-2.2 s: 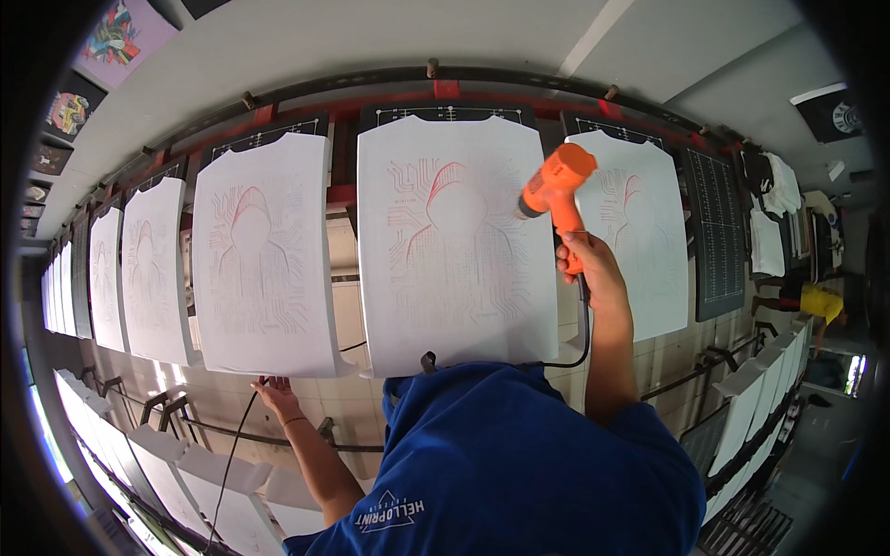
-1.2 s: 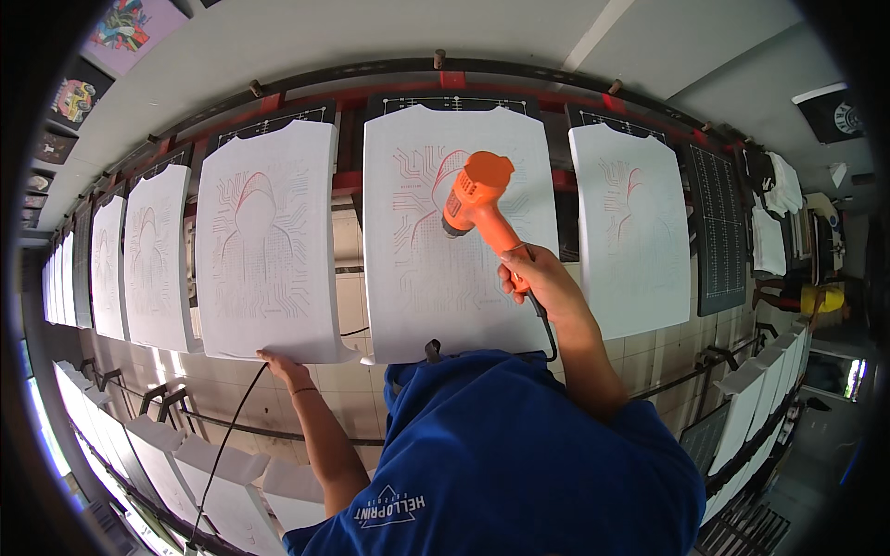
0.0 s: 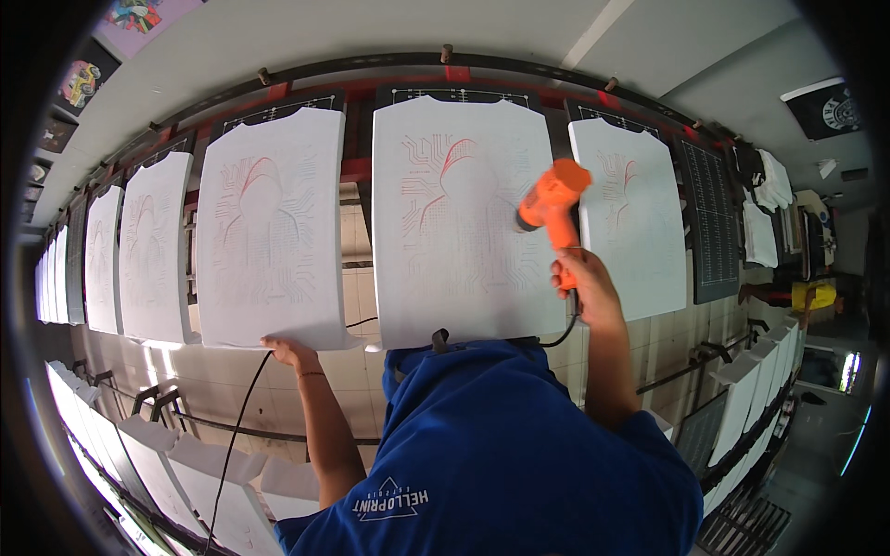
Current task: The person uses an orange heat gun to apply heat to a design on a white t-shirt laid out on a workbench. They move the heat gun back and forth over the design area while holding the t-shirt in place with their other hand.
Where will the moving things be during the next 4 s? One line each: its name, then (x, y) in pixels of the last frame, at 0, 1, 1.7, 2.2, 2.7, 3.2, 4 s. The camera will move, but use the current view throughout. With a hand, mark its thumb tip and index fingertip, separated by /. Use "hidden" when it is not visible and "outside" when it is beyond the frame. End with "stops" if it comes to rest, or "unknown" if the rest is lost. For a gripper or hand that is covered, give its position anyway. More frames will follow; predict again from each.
orange heat gun: (555, 204) (475, 230) (529, 234) (560, 245) (529, 256) (567, 271) (528, 249)
right hand: (562, 250)/(558, 259) (499, 282)/(497, 289) (547, 287)/(544, 296) (575, 294)/(569, 299) (553, 309)/(549, 313) (582, 323)/(576, 327) (548, 304)/(544, 309)

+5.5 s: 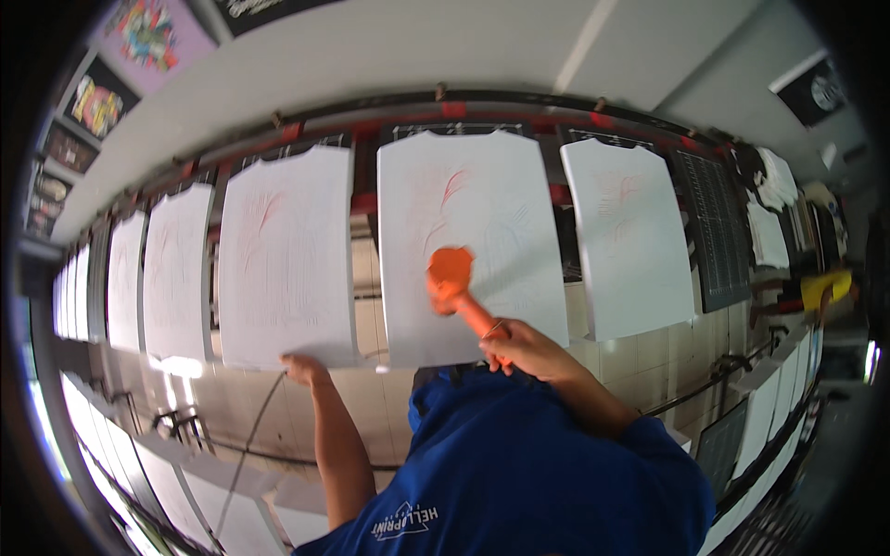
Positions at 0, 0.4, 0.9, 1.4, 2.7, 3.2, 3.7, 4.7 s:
orange heat gun: (455, 286) (462, 261) (677, 244) (685, 154) (678, 168) (695, 175) (703, 183) (706, 201)
black power cord: (271, 395) (271, 396) (398, 463) (453, 461) (493, 398) (498, 402) (454, 404) (451, 399)
left hand: (280, 353)/(295, 358) (279, 353)/(289, 360) (436, 434)/(424, 434) (465, 433)/(470, 427) (514, 367)/(513, 372) (518, 374)/(519, 374) (466, 381)/(465, 375) (463, 361)/(459, 359)
right hand: (484, 343)/(483, 344) (495, 318)/(494, 325) (701, 284)/(690, 288) (692, 181)/(686, 188) (689, 197)/(683, 202) (701, 203)/(697, 208) (707, 210)/(704, 217) (714, 230)/(709, 237)

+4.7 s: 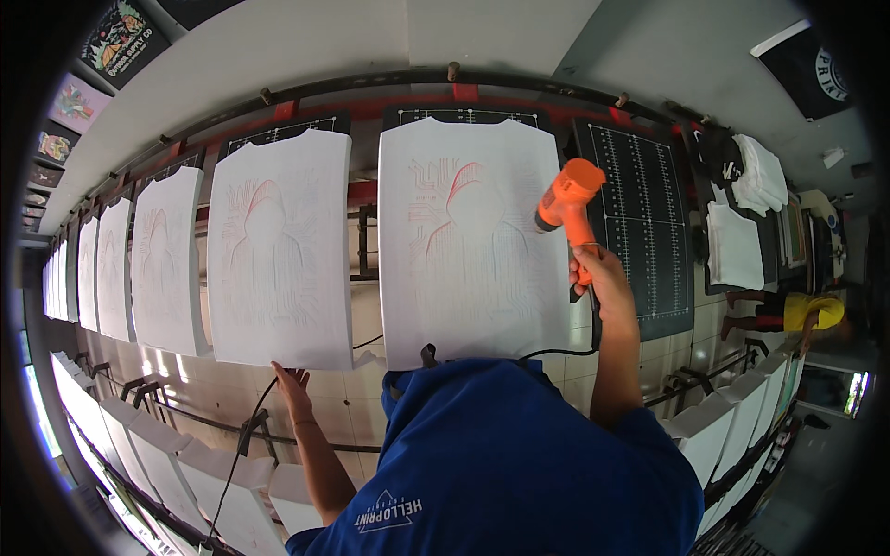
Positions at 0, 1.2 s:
orange heat gun: (570, 200) (472, 233)
right hand: (577, 247)/(574, 256) (501, 286)/(498, 290)

